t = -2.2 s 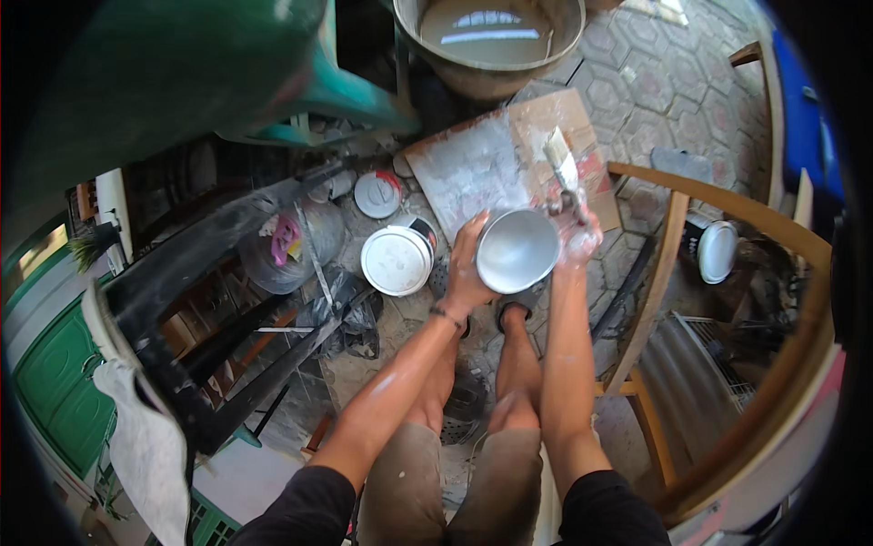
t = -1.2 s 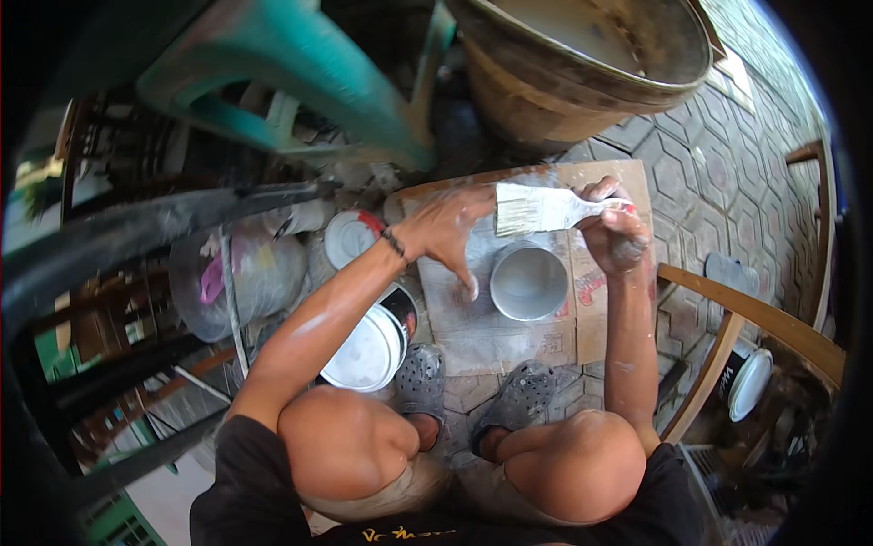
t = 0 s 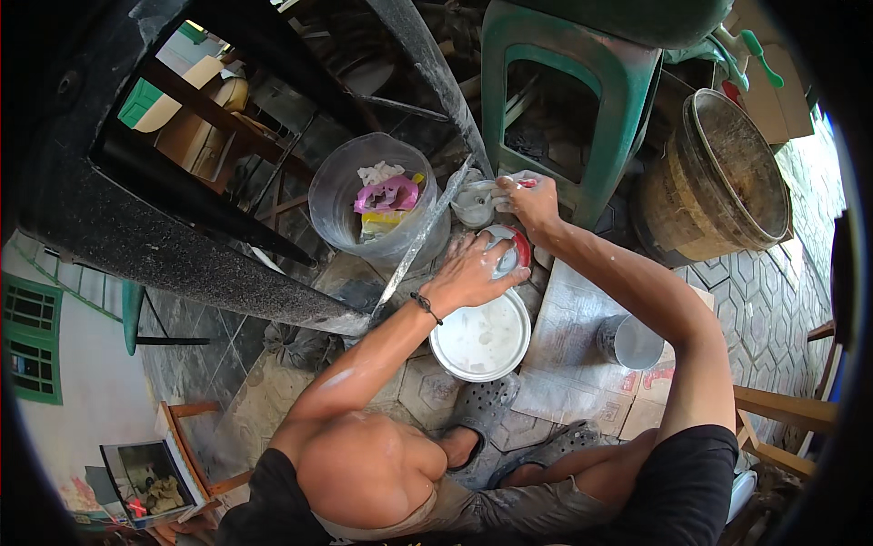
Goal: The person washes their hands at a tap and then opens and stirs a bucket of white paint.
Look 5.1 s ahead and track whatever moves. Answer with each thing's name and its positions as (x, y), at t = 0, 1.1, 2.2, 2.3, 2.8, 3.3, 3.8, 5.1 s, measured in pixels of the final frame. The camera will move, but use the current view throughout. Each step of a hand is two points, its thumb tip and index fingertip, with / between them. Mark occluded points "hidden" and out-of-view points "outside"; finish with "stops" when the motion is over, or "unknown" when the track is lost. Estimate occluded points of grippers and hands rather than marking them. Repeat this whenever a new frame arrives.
left hand: (522, 277)/(509, 245) (534, 283)/(529, 245) (730, 100)/(721, 96) (727, 93)/(731, 106) (703, 82)/(719, 101) (700, 81)/(721, 107) (697, 84)/(714, 107) (730, 109)/(740, 123)
right hand: (498, 178)/(499, 184) (562, 194)/(583, 208) (745, 75)/(739, 67) (732, 96)/(718, 93) (700, 75)/(682, 82) (697, 85)/(687, 96) (704, 89)/(688, 94) (722, 89)/(710, 105)

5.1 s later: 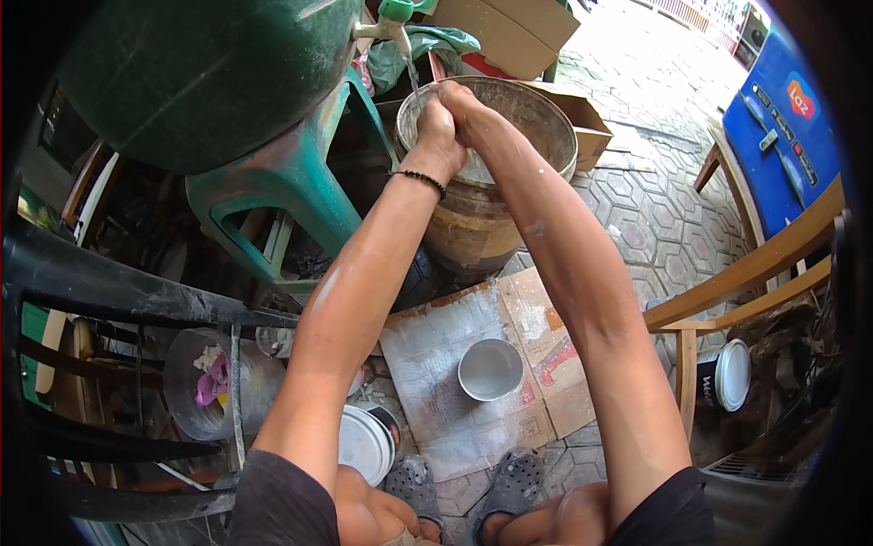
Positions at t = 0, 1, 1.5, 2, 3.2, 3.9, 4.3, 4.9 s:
left hand: (443, 84)/(460, 89) (427, 78)/(444, 87) (439, 79)/(454, 87) (414, 77)/(437, 90) (405, 82)/(426, 79) (410, 80)/(421, 85) (428, 98)/(435, 80) (407, 87)/(426, 95)
right hand: (430, 71)/(434, 94) (422, 69)/(400, 97) (439, 59)/(405, 93) (439, 63)/(401, 92) (398, 97)/(406, 101) (401, 71)/(444, 77) (404, 76)/(463, 70) (402, 89)/(447, 38)

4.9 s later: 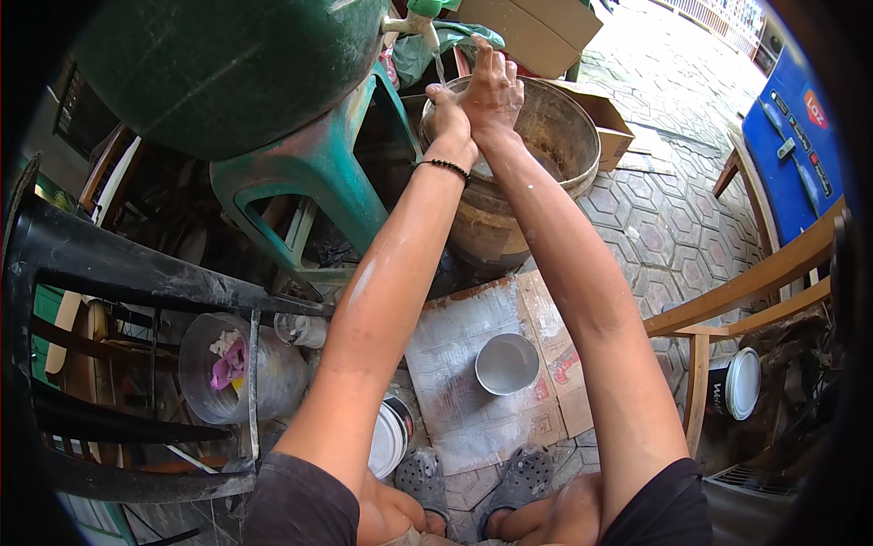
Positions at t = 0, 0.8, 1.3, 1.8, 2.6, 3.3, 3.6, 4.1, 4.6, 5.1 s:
left hand: (438, 85)/(455, 93) (432, 84)/(463, 86) (431, 84)/(467, 87) (453, 79)/(465, 79) (422, 95)/(454, 87) (451, 92)/(457, 91) (466, 102)/(457, 87) (461, 100)/(451, 86) (446, 97)/(461, 93) (410, 97)/(441, 89)
right hand: (433, 87)/(477, 38) (437, 88)/(476, 46) (434, 89)/(455, 50) (454, 74)/(463, 83) (450, 83)/(444, 92) (440, 79)/(435, 90) (445, 77)/(437, 88) (441, 78)/(433, 90) (438, 80)/(433, 91) (431, 83)/(428, 97)

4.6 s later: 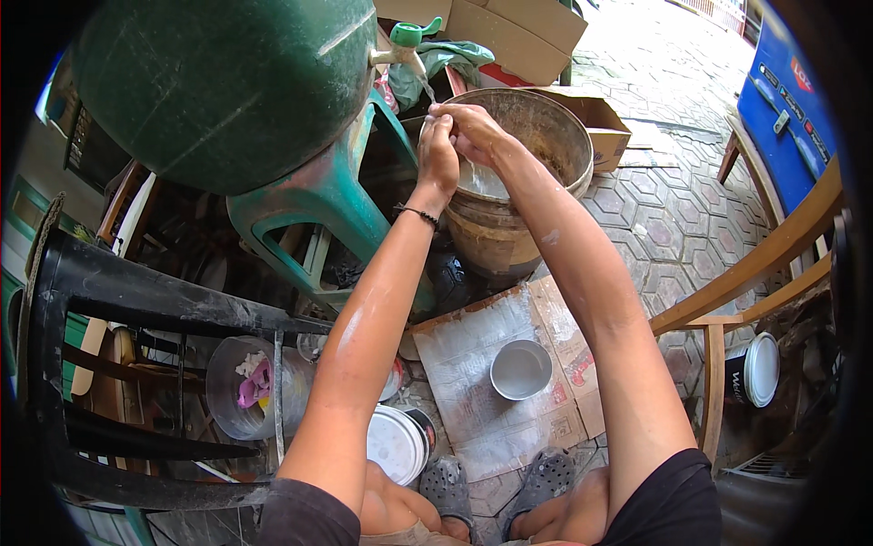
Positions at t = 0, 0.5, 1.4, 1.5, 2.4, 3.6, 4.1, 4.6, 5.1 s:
left hand: (444, 119)/(458, 113) (410, 122)/(439, 111) (376, 119)/(431, 114) (380, 118)/(436, 113) (377, 115)/(431, 109) (379, 113)/(426, 100) (377, 108)/(423, 99) (378, 109)/(428, 99) (391, 100)/(444, 96)
right hand: (435, 103)/(431, 114) (430, 106)/(428, 119) (439, 110)/(438, 115) (441, 107)/(441, 113) (439, 114)/(441, 122) (450, 146)/(448, 115) (447, 145)/(448, 127) (447, 146)/(453, 136) (450, 135)/(459, 131)

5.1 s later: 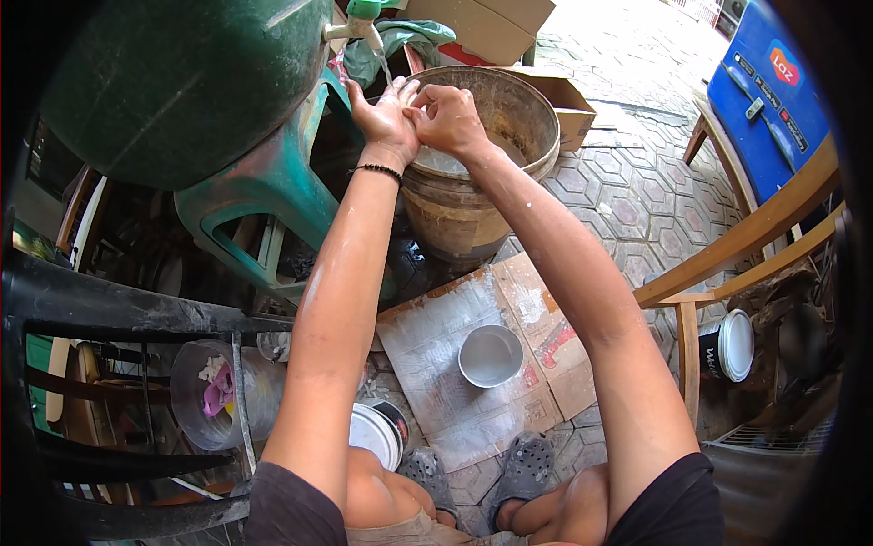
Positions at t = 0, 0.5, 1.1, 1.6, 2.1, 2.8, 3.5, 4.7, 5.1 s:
left hand: (343, 79)/(400, 75) (368, 70)/(419, 78) (357, 74)/(415, 73) (357, 75)/(410, 73) (344, 80)/(415, 75) (366, 77)/(419, 73) (429, 85)/(428, 89) (410, 103)/(406, 116) (414, 105)/(411, 120)
right hand: (406, 114)/(415, 109) (395, 90)/(414, 95) (382, 85)/(401, 86) (386, 88)/(403, 83) (388, 92)/(402, 88) (397, 88)/(424, 80) (428, 90)/(422, 93) (429, 77)/(425, 96) (423, 100)/(428, 103)

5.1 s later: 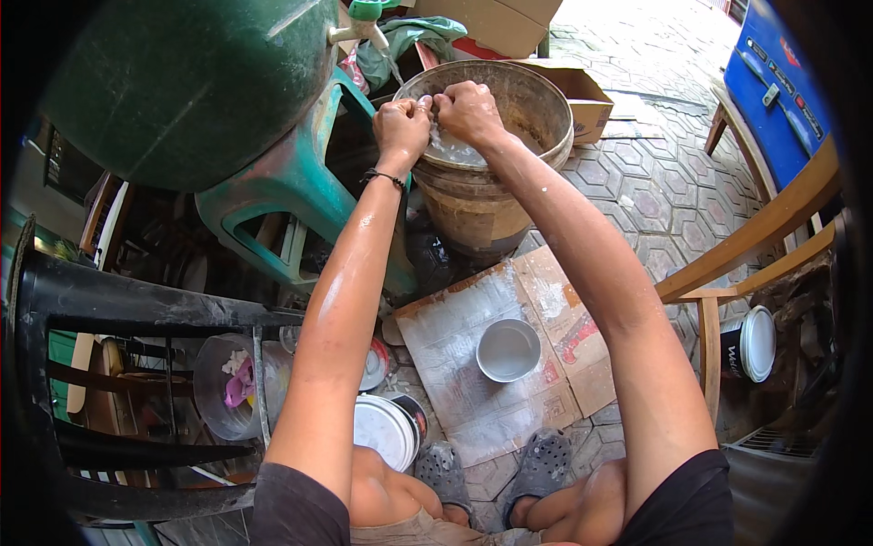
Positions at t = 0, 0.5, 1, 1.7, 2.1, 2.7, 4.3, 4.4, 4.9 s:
left hand: (428, 101)/(426, 117) (433, 112)/(431, 110) (423, 109)/(426, 107) (428, 111)/(429, 105) (431, 111)/(429, 108) (406, 104)/(405, 105) (404, 106)/(393, 102) (410, 107)/(397, 101) (412, 105)/(396, 85)
right hand: (437, 97)/(442, 99) (442, 114)/(438, 111) (439, 121)/(436, 119) (438, 123)/(433, 121) (433, 129)/(440, 120) (407, 111)/(416, 110) (410, 110)/(421, 106) (413, 111)/(420, 108) (426, 100)/(425, 93)

